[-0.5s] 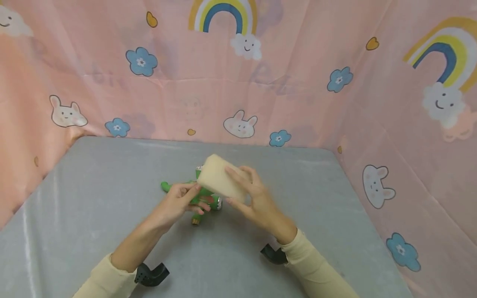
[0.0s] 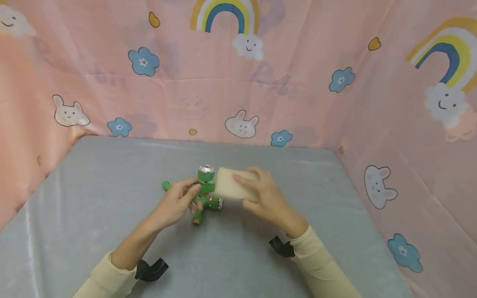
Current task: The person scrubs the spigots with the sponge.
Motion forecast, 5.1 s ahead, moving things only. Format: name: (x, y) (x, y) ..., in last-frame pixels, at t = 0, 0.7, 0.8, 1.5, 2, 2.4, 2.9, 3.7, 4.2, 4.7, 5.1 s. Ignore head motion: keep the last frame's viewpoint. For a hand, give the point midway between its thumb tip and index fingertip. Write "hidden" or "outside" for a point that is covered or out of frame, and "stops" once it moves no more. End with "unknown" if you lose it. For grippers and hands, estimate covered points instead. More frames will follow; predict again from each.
cream sponge: (237, 185) (243, 176) (246, 175) (240, 172) (238, 174) (229, 179) (236, 178) (246, 183) (247, 187) (234, 189) (249, 177)
green spigot with chrome knob: (204, 186) (198, 182) (198, 182) (200, 185) (198, 181) (197, 183) (195, 192) (203, 188) (209, 193) (201, 191) (202, 185)
left hand: (211, 183) (208, 180) (208, 180) (206, 188) (204, 182) (204, 184) (203, 183) (212, 192) (213, 194) (212, 196) (212, 190)
right hand: (247, 186) (252, 178) (255, 176) (249, 177) (247, 181) (240, 184) (245, 184) (252, 186) (254, 187) (243, 190) (258, 178)

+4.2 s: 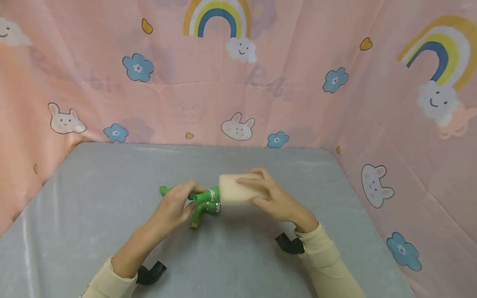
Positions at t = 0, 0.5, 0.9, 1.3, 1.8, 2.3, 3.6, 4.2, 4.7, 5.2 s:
cream sponge: (242, 189) (230, 191) (245, 179) (227, 180) (223, 181) (240, 171) (235, 174) (242, 172) (245, 177) (244, 184)
green spigot with chrome knob: (204, 196) (197, 194) (198, 188) (194, 185) (193, 187) (195, 181) (178, 175) (152, 173) (139, 178) (138, 183)
left hand: (208, 197) (208, 199) (207, 193) (206, 186) (205, 185) (206, 187) (189, 177) (161, 173) (145, 177) (144, 184)
right hand: (250, 189) (239, 192) (253, 180) (239, 185) (238, 184) (250, 176) (245, 178) (251, 175) (253, 179) (253, 184)

